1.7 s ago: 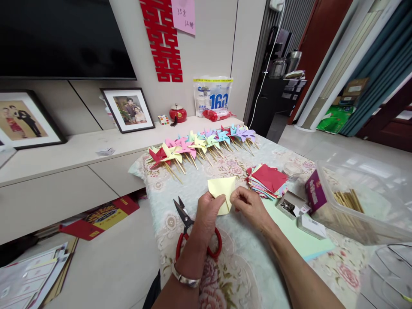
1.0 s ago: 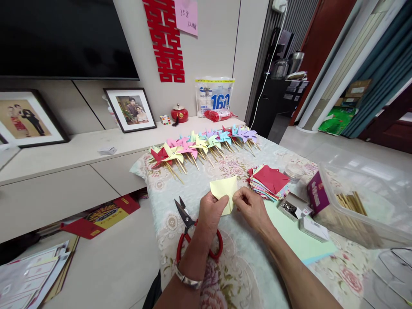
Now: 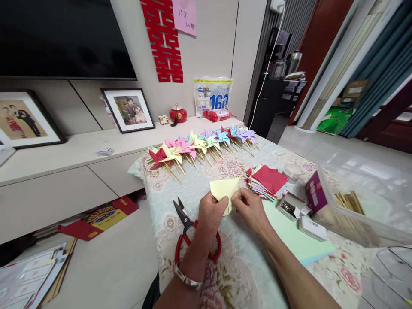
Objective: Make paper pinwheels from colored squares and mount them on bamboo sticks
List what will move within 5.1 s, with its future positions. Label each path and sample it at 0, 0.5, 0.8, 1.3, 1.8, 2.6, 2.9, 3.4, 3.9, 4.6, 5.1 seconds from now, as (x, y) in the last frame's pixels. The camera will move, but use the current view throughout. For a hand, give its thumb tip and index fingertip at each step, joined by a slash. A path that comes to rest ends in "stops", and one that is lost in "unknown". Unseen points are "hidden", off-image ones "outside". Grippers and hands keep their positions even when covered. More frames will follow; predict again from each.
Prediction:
pale yellow paper pinwheel: (224, 192) (225, 193) (235, 204) (239, 212) (240, 212) (238, 197) (236, 196) (231, 197) (230, 197) (225, 198) (222, 197)
left hand: (229, 198)/(229, 191) (228, 199)/(229, 193) (236, 208)/(238, 204) (238, 220)/(242, 216) (240, 215)/(239, 212) (242, 205)/(237, 192) (241, 203)/(238, 192) (237, 198)/(234, 190) (235, 199)/(234, 191) (229, 198)/(229, 192) (224, 198)/(224, 193)
right hand: (235, 199)/(235, 204) (237, 193)/(238, 198) (248, 189)/(245, 174) (241, 217)/(230, 190) (244, 215)/(230, 195) (240, 197)/(239, 186) (238, 197)/(238, 186) (232, 198)/(233, 186) (231, 198)/(233, 188) (237, 194)/(240, 174) (234, 202)/(229, 202)

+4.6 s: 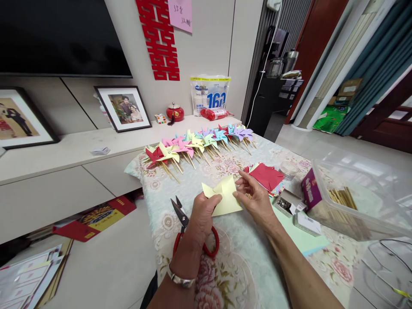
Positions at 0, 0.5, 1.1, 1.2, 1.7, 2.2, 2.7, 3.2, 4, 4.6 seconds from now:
pale yellow paper pinwheel: (223, 196) (220, 195) (221, 196) (221, 196) (221, 196) (221, 195) (222, 196) (222, 196) (228, 206) (232, 208)
left hand: (226, 196)/(226, 190) (221, 196)/(221, 191) (226, 199)/(228, 194) (226, 199)/(228, 195) (226, 199)/(227, 194) (225, 198)/(226, 194) (226, 199)/(227, 193) (226, 200)/(227, 195) (225, 209)/(228, 208) (230, 209)/(233, 209)
right hand: (234, 192)/(238, 172) (231, 200)/(227, 200) (230, 206)/(230, 210) (230, 204)/(232, 209) (232, 201)/(232, 204) (232, 200)/(233, 203) (233, 200)/(232, 204) (233, 200)/(233, 205) (233, 202)/(231, 173) (234, 207)/(226, 179)

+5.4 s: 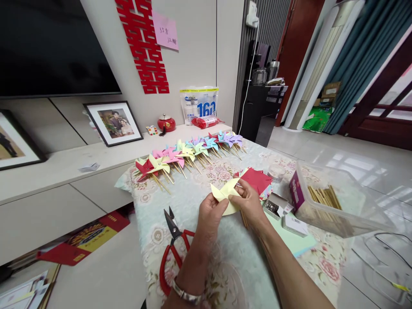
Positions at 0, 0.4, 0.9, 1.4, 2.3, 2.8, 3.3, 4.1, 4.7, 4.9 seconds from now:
pale yellow paper pinwheel: (227, 196) (223, 198) (212, 200) (212, 201) (213, 201) (212, 201) (215, 201) stops
left hand: (232, 198)/(228, 190) (226, 199)/(225, 193) (214, 199)/(214, 196) (214, 200)/(214, 196) (213, 200)/(213, 199) (213, 201)/(213, 199) (218, 204)/(218, 200) (219, 205)/(220, 202) stops
right hand: (228, 196)/(231, 178) (223, 199)/(224, 187) (229, 199)/(226, 195) (232, 209)/(219, 202) (228, 205)/(220, 201) (223, 209)/(219, 206) (222, 207)/(223, 212) (226, 206)/(226, 209) stops

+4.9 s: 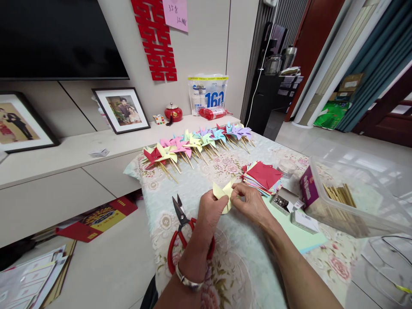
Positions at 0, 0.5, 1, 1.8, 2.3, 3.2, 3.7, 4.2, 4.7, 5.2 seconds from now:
pale yellow paper pinwheel: (225, 194) (224, 194) (223, 191) (223, 191) (225, 192) (225, 192) (224, 191) (215, 187) (211, 187) (211, 186)
left hand: (229, 198)/(229, 195) (228, 199)/(229, 196) (223, 194)/(224, 192) (225, 194)/(224, 191) (226, 194)/(226, 193) (226, 195)/(226, 194) (226, 195)/(225, 193) (216, 190)/(214, 191) (213, 188)/(210, 189) (213, 188)/(212, 190)
right hand: (235, 198)/(235, 201) (235, 199)/(235, 203) (260, 182)/(258, 185) (288, 203)/(281, 204) (286, 203)/(278, 201) (283, 200)/(278, 200) (287, 191)/(285, 195) (234, 202)/(234, 208) (227, 211)/(228, 211) (227, 206)/(230, 210)

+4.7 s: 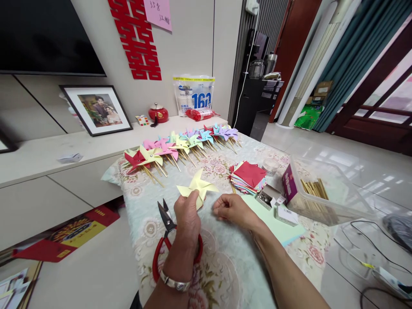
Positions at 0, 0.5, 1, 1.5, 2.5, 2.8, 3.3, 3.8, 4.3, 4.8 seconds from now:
pale yellow paper pinwheel: (198, 189) (198, 188) (199, 189) (200, 189) (201, 189) (200, 189) (200, 188) (200, 188) (208, 190) (214, 191)
left hand: (200, 190)/(197, 191) (200, 190)/(199, 192) (201, 190)/(200, 192) (201, 190)/(200, 191) (201, 190)/(200, 192) (202, 190)/(200, 192) (202, 190)/(200, 193) (202, 191)/(201, 191) (212, 192)/(212, 187) (219, 194)/(219, 189)
right hand: (215, 212)/(215, 212) (215, 208)/(218, 211) (217, 210)/(217, 210) (220, 208)/(219, 212) (226, 211)/(220, 215) (224, 208)/(221, 213) (218, 214)/(219, 213) (215, 210)/(218, 214) (221, 195)/(219, 200) (223, 194)/(221, 199)

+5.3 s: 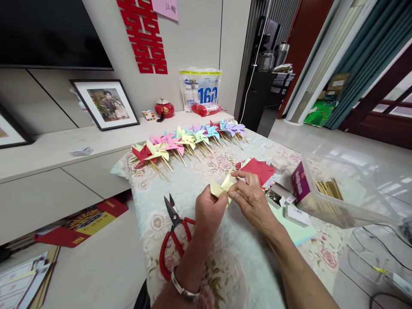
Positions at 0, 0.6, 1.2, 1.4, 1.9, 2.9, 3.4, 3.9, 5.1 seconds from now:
left hand: (227, 193)/(226, 192) (227, 193)/(226, 193) (228, 192)/(228, 184) (229, 192)/(229, 184) (229, 192)/(228, 187) (227, 193)/(227, 189) (226, 193)/(224, 189) (229, 193)/(225, 188) (224, 190)/(220, 183)
right hand: (231, 190)/(231, 197) (230, 190)/(232, 198) (227, 190)/(231, 192) (227, 190)/(233, 187) (225, 191)/(232, 189) (225, 190)/(228, 182) (226, 192)/(228, 182) (227, 192)/(228, 183) (253, 175)/(252, 172)

